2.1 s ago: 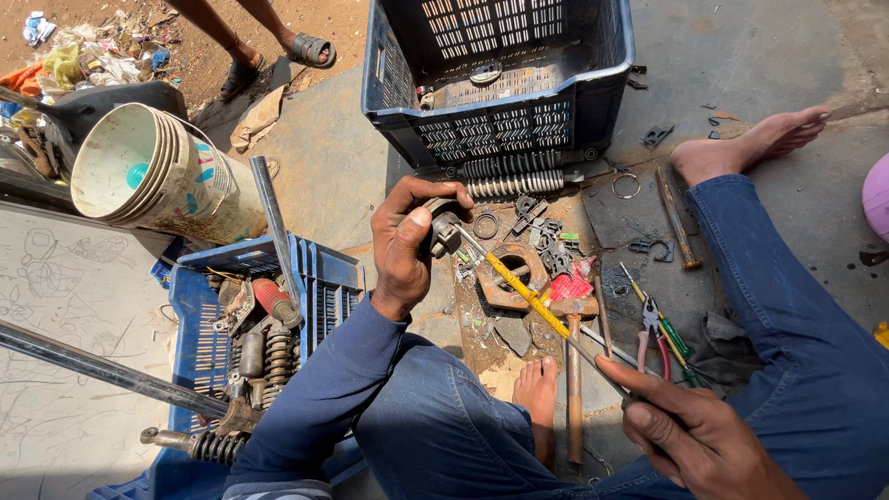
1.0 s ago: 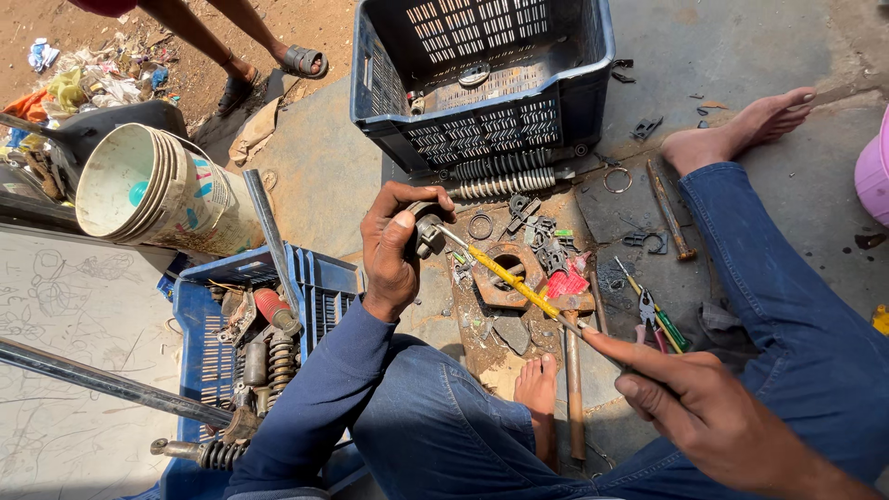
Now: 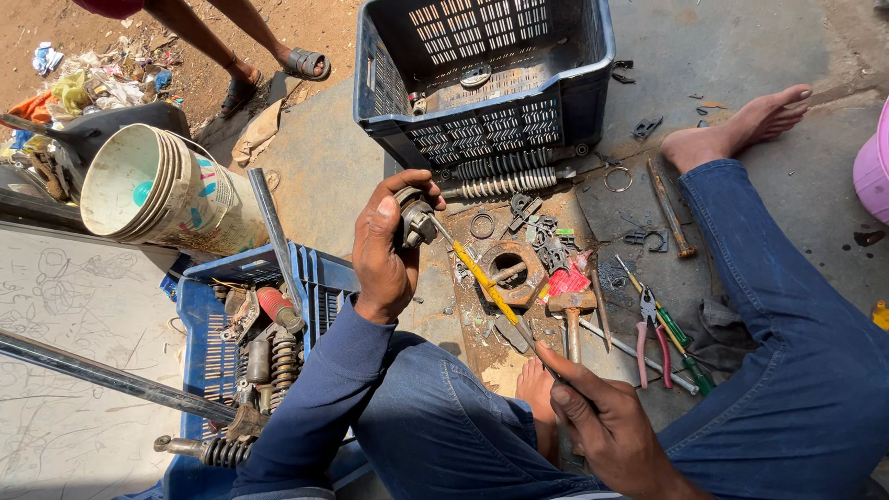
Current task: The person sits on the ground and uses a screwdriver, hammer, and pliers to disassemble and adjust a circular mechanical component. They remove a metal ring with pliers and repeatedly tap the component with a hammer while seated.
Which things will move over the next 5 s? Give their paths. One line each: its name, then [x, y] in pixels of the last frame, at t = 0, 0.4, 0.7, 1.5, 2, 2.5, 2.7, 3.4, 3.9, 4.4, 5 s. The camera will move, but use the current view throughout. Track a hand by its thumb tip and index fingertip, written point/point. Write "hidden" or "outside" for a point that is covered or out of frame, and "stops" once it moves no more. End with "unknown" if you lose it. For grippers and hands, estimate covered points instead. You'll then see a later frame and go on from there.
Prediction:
round metal cap component: [414, 218] [407, 221] [405, 218] [399, 243] [394, 237] [390, 237] [389, 239] [427, 217] [430, 228] [440, 221] [448, 217]
long yellow-shafted screwdriver with green handle: [511, 317] [506, 315] [499, 314] [519, 315] [491, 320] [483, 323] [477, 327] [507, 289] [520, 250] [584, 241] [616, 307]
left hand: [387, 201]/[424, 181] [375, 199]/[416, 186] [370, 195]/[409, 181] [359, 210]/[412, 221] [363, 208]/[392, 208] [356, 215]/[389, 209] [357, 215]/[390, 211] [392, 202]/[435, 178] [407, 190]/[446, 187] [405, 185]/[457, 180] [423, 236]/[454, 174]
right hand: [556, 393]/[537, 346] [550, 393]/[537, 348] [540, 388]/[529, 343] [602, 385]/[567, 332] [567, 395]/[542, 354] [560, 398]/[536, 359] [553, 402]/[533, 359] [619, 389]/[597, 333] [654, 338]/[621, 276] [645, 282]/[637, 276] [641, 328]/[642, 322]

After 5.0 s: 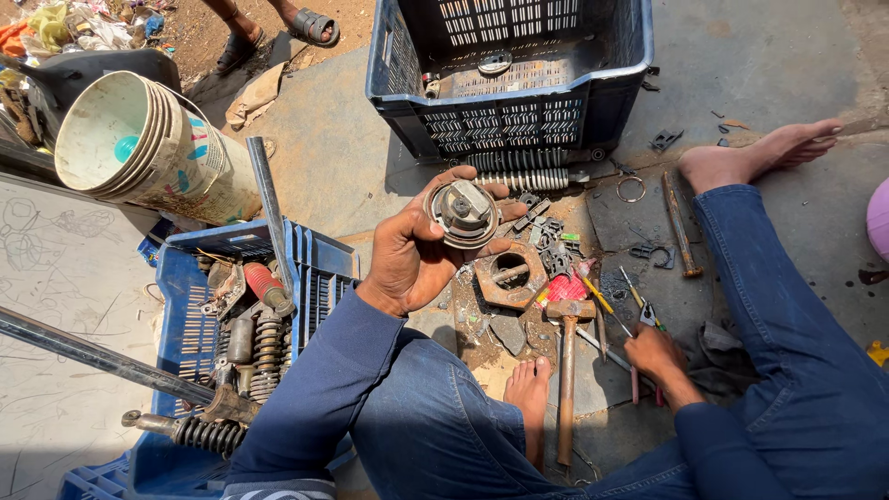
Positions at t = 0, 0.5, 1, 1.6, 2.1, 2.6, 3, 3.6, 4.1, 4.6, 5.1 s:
round metal cap component: [463, 214] [467, 218] [486, 205] [489, 206] [486, 209] [481, 207] [483, 206] [495, 223] [493, 221] [483, 206] [463, 204]
long yellow-shafted screwdriver with green handle: [618, 321] [616, 340] [612, 351] stops
left hand: [435, 232]/[472, 168] [442, 233]/[473, 169] [485, 248]/[494, 155] [494, 249]/[497, 159] [499, 245]/[493, 155] [492, 245]/[482, 155] [494, 241]/[482, 159] [513, 259]/[485, 177] [508, 254]/[481, 173] [462, 203]/[497, 188] [419, 171]/[506, 203]
right hand: [630, 339]/[631, 332] [623, 359]/[632, 354] [619, 370]/[640, 360] [615, 375]/[634, 367] [619, 374]/[635, 370] unknown

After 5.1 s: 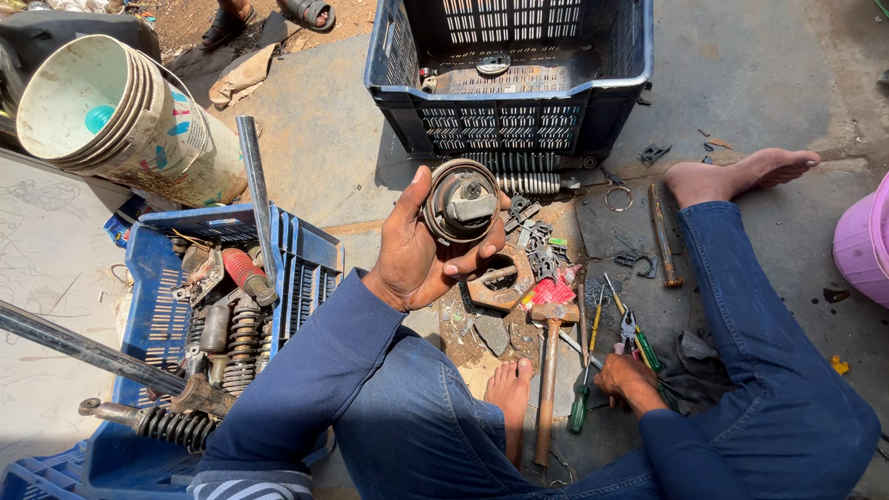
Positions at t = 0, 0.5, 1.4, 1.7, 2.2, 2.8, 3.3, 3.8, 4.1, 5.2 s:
round metal cap component: [461, 201] [451, 199] [492, 278] [498, 279] [502, 281] [495, 272] [494, 271] [499, 278] [508, 278] [491, 271]
left hand: [419, 165]/[504, 203] [401, 159]/[499, 203] [507, 293]/[492, 247] [515, 293]/[495, 248] [498, 303]/[523, 255] [487, 260]/[500, 251] [466, 252]/[516, 259] [472, 258]/[519, 275] [480, 257]/[527, 261] [499, 297]/[503, 254]

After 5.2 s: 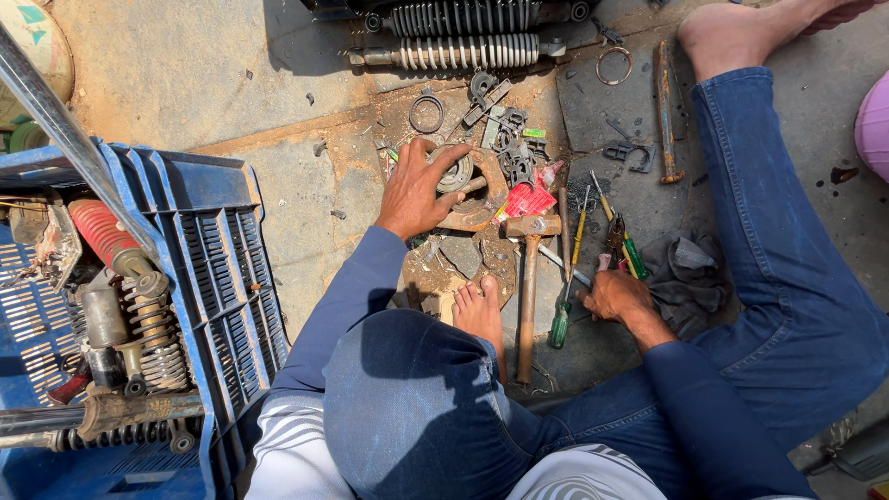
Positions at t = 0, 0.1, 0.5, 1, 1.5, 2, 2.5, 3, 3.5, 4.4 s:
round metal cap component: [451, 168] [455, 172] [462, 180] [461, 177] [466, 202] stops
left hand: [464, 198]/[465, 146] [459, 198]/[467, 148] [465, 209]/[462, 147] [475, 207]/[456, 140] [475, 231]/[461, 173] [475, 231]/[461, 171] [469, 227]/[465, 170] [462, 238]/[448, 167] [436, 256]/[419, 228] [406, 230]/[403, 204]
right hand: [569, 294]/[596, 313] [570, 294]/[596, 312] [571, 294]/[597, 313] [572, 292]/[596, 307] [573, 292]/[598, 312] [572, 291]/[596, 312] [572, 295]/[595, 296] [580, 293]/[582, 285] [646, 245]/[648, 237] [532, 274]/[549, 271]

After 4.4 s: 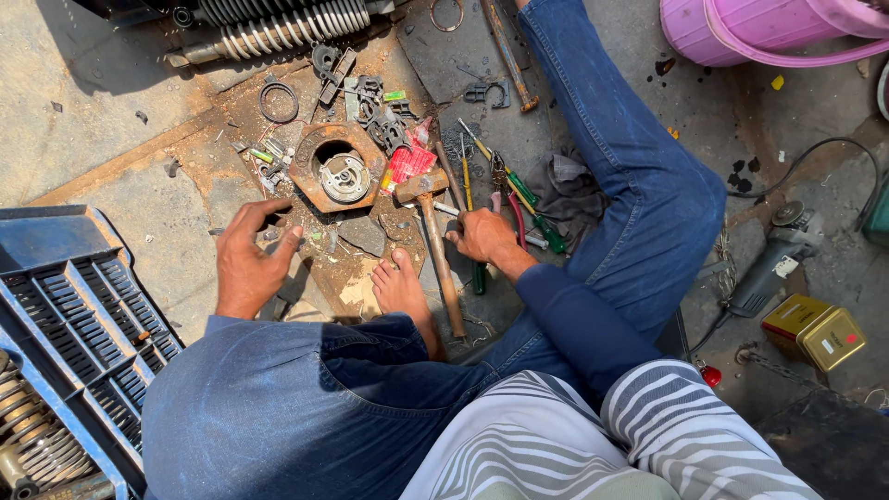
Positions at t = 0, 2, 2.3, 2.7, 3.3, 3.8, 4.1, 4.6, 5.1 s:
silver metal punch rod: [506, 229] [506, 229] [492, 218] [507, 205] [399, 212] [299, 163] [305, 165] [308, 159] [318, 162]
pink-handled pliers: [506, 197] [513, 205] [510, 237] stops
right hand: [447, 236]/[463, 229] [476, 203]/[474, 200] [512, 223]/[513, 208] [502, 197]/[495, 187] [420, 173]/[392, 167] [466, 192]/[471, 175] [457, 211]/[468, 194] [453, 219]/[462, 203] [437, 232]/[448, 215]

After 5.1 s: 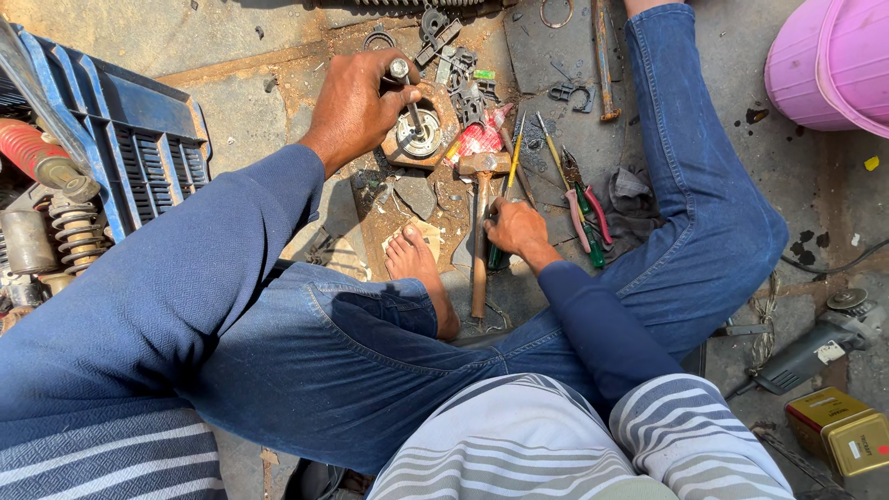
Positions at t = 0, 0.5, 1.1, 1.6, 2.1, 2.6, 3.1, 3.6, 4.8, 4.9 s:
rusty hammer: [481, 222] [492, 220] [509, 188] [516, 187] [466, 116] [436, 123] [458, 116] [449, 138] [532, 189] [535, 192]
silver metal punch rod: [408, 99] [406, 104] [408, 102] [417, 100] [441, 98] [452, 100] [463, 103] hidden [373, 96] [341, 173]
left hand: [416, 89]/[412, 79] [416, 101]/[414, 91] [419, 96]/[416, 89] [431, 101]/[427, 94] [449, 103]/[438, 101] [441, 108]/[444, 111] [438, 115]/[463, 91] [438, 117]/[461, 102] [394, 109]/[379, 105] [415, 159]/[396, 127]
right hand: [481, 223]/[496, 212] [477, 230]/[503, 222] [497, 201]/[503, 198] [512, 215]/[522, 189] [526, 189]/[523, 123] [521, 198]/[507, 131] [531, 199]/[539, 134] [526, 212]/[529, 149] [518, 191]/[520, 188] [519, 195]/[522, 194]

